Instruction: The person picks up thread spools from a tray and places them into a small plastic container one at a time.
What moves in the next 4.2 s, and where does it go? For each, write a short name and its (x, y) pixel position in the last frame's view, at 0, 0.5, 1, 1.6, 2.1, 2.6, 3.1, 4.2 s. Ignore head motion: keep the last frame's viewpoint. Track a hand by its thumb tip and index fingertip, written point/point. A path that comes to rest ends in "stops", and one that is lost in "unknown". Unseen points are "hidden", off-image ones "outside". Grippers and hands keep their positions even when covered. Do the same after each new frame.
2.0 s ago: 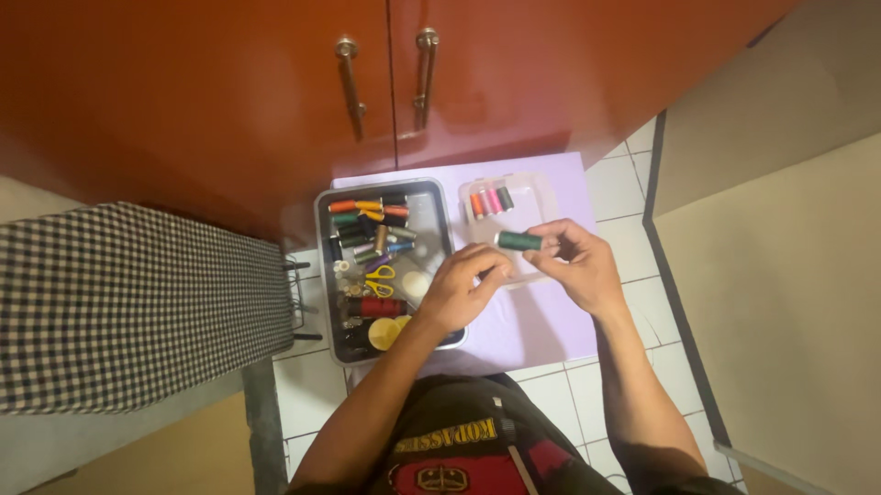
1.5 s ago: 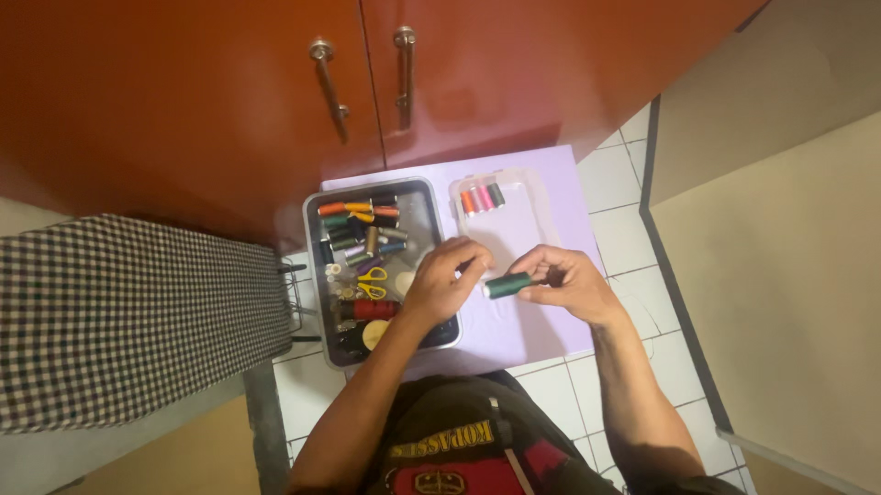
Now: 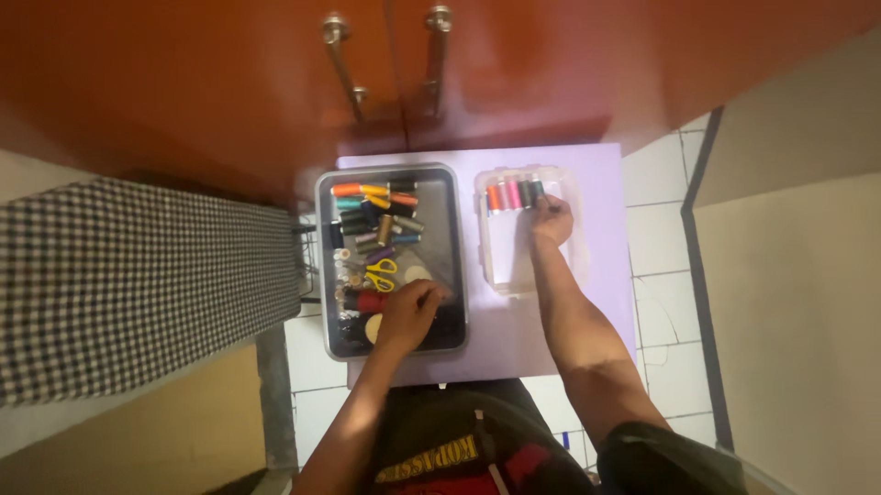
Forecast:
tan thread spool: (384, 230) (384, 230) (370, 222) (395, 199) (435, 185) (472, 202) (484, 270) (521, 267)
left hand: (438, 292)/(439, 292) (411, 284)/(415, 285) (390, 289)/(388, 286) (364, 275)/(366, 271) (443, 225)/(442, 182) (444, 231)/(451, 228) (466, 262)/(469, 267) (494, 288)/(493, 293)
right hand: (540, 196)/(548, 198) (538, 195)/(545, 192) (396, 217)/(373, 203) (419, 208)/(420, 192) (466, 198)/(452, 182) (503, 197)/(501, 177) (496, 290)/(491, 271) (531, 287)/(528, 274)

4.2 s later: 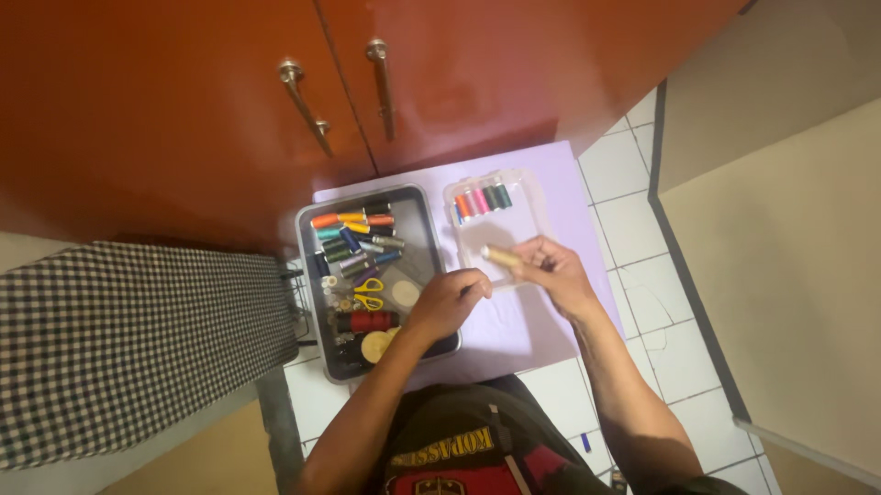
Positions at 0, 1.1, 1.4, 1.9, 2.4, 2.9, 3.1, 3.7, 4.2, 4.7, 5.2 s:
tan thread spool: (502, 257) (526, 196) (525, 191) (516, 185) stops
pale green thread spool: (390, 242) (390, 242) (390, 242) (390, 242) (385, 235) (435, 213) (433, 226) (472, 189) (484, 159) (594, 121) (483, 182)
left hand: (483, 283)/(483, 289) (460, 276)/(463, 280) (434, 294)/(439, 296) (398, 299)/(404, 299) (379, 305)/(382, 304) (387, 271)/(385, 268) (412, 251)/(395, 226) (409, 244)/(397, 221) (434, 250)/(444, 243) (421, 281)/(420, 272) (473, 243)/(481, 219)
right hand: (517, 276)/(512, 265) (524, 198)/(521, 197) (530, 186)/(528, 185) (454, 216)/(454, 210) (399, 242)/(403, 232) (454, 220)/(451, 203) (450, 230)/(448, 214) (495, 192)/(489, 181) (500, 173)/(498, 160) (621, 145)/(609, 120) (509, 195)/(511, 171)

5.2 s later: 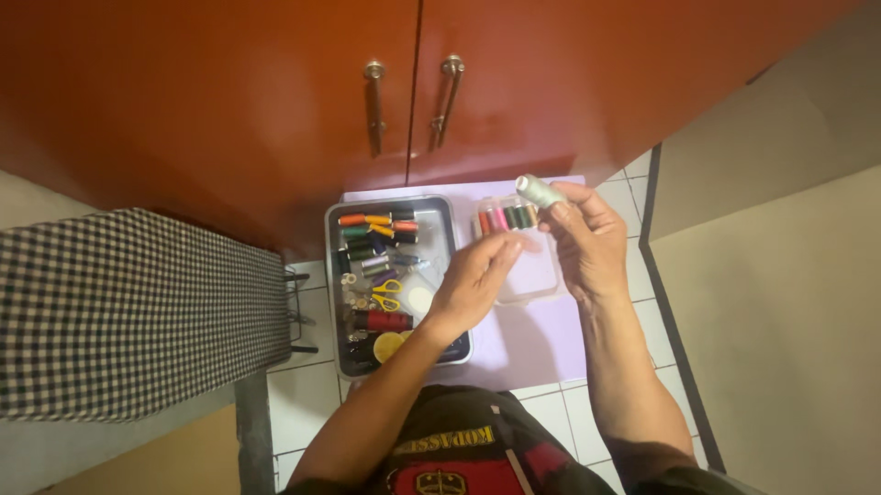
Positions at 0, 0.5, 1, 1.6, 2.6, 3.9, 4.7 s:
pale green thread spool: (540, 193) (517, 258) (507, 242) (518, 266) (526, 254) (545, 214) (542, 225)
left hand: (517, 251)/(524, 231) (498, 267)/(501, 278) (493, 267)/(493, 279) (494, 273)/(496, 285) (504, 285)/(504, 295) (452, 294)/(459, 303) (449, 306)/(453, 312)
right hand: (556, 209)/(559, 189) (546, 243)/(538, 227) (520, 269)/(519, 251) (530, 297)/(524, 278) (538, 262)/(537, 243) (546, 217)/(552, 215) (531, 234)/(543, 221)

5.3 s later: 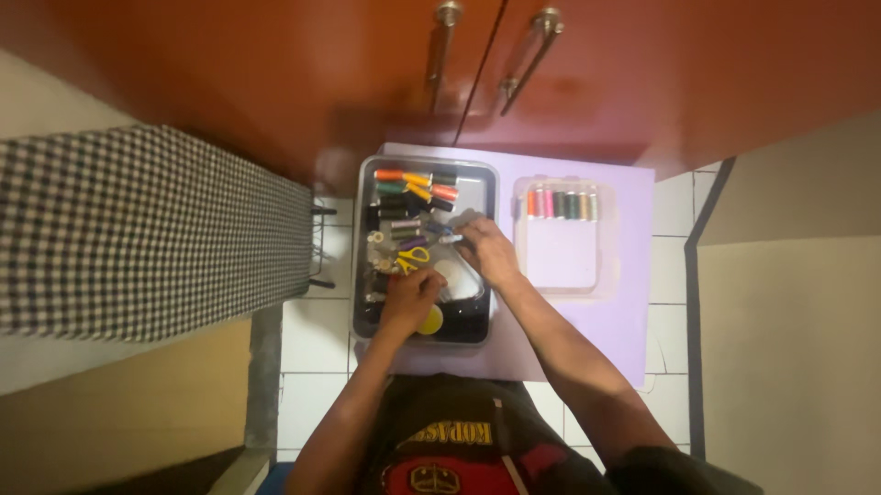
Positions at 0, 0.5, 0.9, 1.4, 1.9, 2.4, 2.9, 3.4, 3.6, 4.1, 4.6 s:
light blue thread spool: (450, 238) (489, 240) (528, 257) (582, 223) (593, 217) (539, 285) (558, 248) (549, 307) (561, 262) (574, 283) (561, 298)
left hand: (437, 282)/(442, 286) (440, 274)/(440, 274) (501, 253)/(511, 220) (465, 225)/(467, 222) (473, 235)/(467, 201) (528, 253)/(526, 259) (534, 284)/(530, 284) (526, 271)/(521, 281) (537, 291)/(532, 297) (541, 288)/(535, 292) (545, 277)/(539, 284)
right hand: (459, 248)/(457, 232) (491, 234)/(490, 222) (530, 244)/(517, 233) (586, 230)/(586, 219) (610, 229)/(606, 209) (549, 290)/(544, 275) (569, 263)/(569, 250) (555, 312)/(550, 296) (567, 277)/(569, 260) (573, 292)/(575, 272) (563, 308)/(559, 292)

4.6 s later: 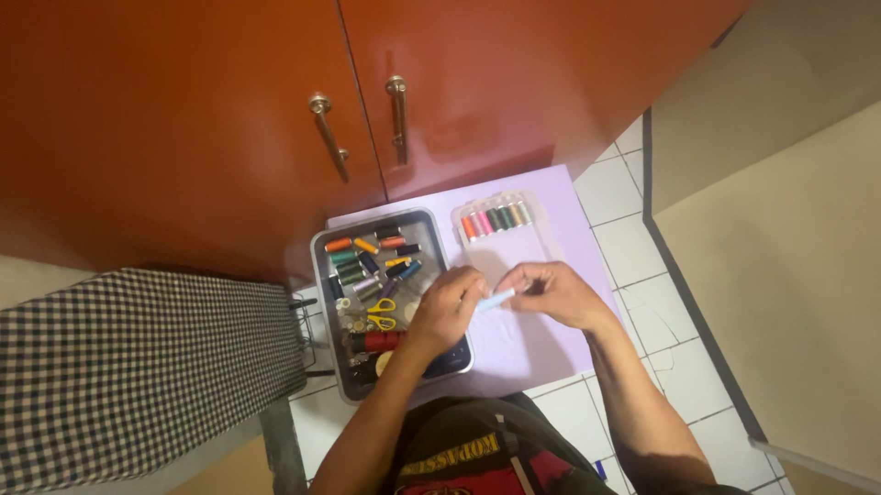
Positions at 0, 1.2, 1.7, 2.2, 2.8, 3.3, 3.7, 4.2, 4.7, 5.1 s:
light blue thread spool: (496, 298) (506, 289) (529, 226) (526, 209) stops
bright blue thread spool: (409, 271) (409, 271) (409, 271) (409, 271) (409, 271) (409, 271) (407, 265) (414, 271) (417, 252) (432, 231)
left hand: (479, 285)/(477, 293) (488, 284)/(489, 291) (474, 288)/(478, 296) (452, 306)/(454, 311) (412, 312)/(412, 310) (387, 327)/(387, 326) (388, 311)/(382, 307) (426, 277)/(420, 261) (426, 265)/(419, 242) (431, 248)/(429, 238)
right hand: (509, 306)/(501, 293) (512, 302)/(504, 288) (532, 236)/(530, 230) (524, 214)/(532, 215) (470, 243)/(468, 237) (418, 265)/(413, 256) (429, 269)/(427, 253) (436, 272)/(431, 254) (435, 260)/(428, 244) (449, 238)/(442, 222)

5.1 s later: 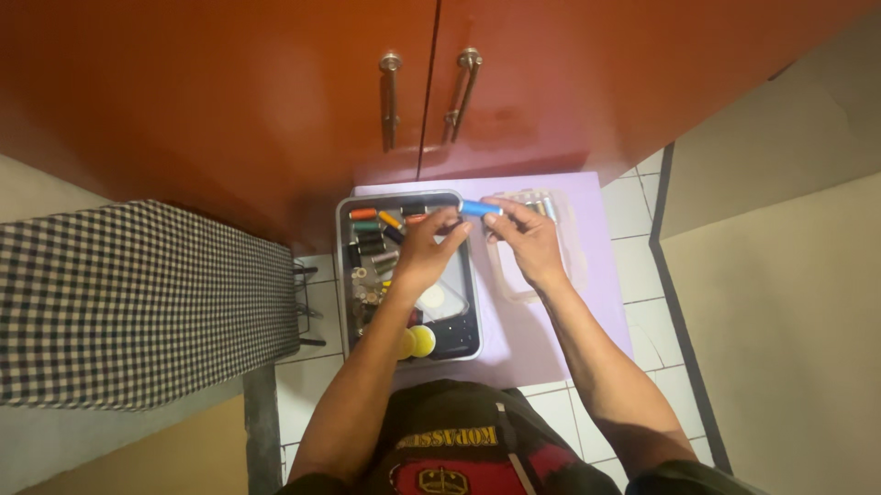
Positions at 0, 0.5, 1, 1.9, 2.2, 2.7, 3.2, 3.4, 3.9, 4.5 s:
bright blue thread spool: (480, 209) (485, 266) (523, 217) (540, 262) (542, 267) (524, 295) (553, 225) (540, 215) (539, 212) (532, 204)
left hand: (469, 228)/(466, 219) (463, 226)/(465, 232) (487, 250)/(488, 257) (507, 263)/(509, 265) (512, 260)/(515, 263) (519, 274)/(519, 278) (507, 279)/(506, 286) (489, 285)/(489, 291) (430, 305)/(433, 307) (402, 310)/(400, 309)
right hand: (487, 221)/(482, 206) (499, 276)/(488, 259) (528, 247)/(527, 225) (537, 287)/(531, 267) (538, 292)/(531, 272) (545, 299)/(540, 281) (550, 235)/(555, 232) (535, 222)/(546, 221) (535, 221)/(551, 223) (433, 234)/(432, 225)

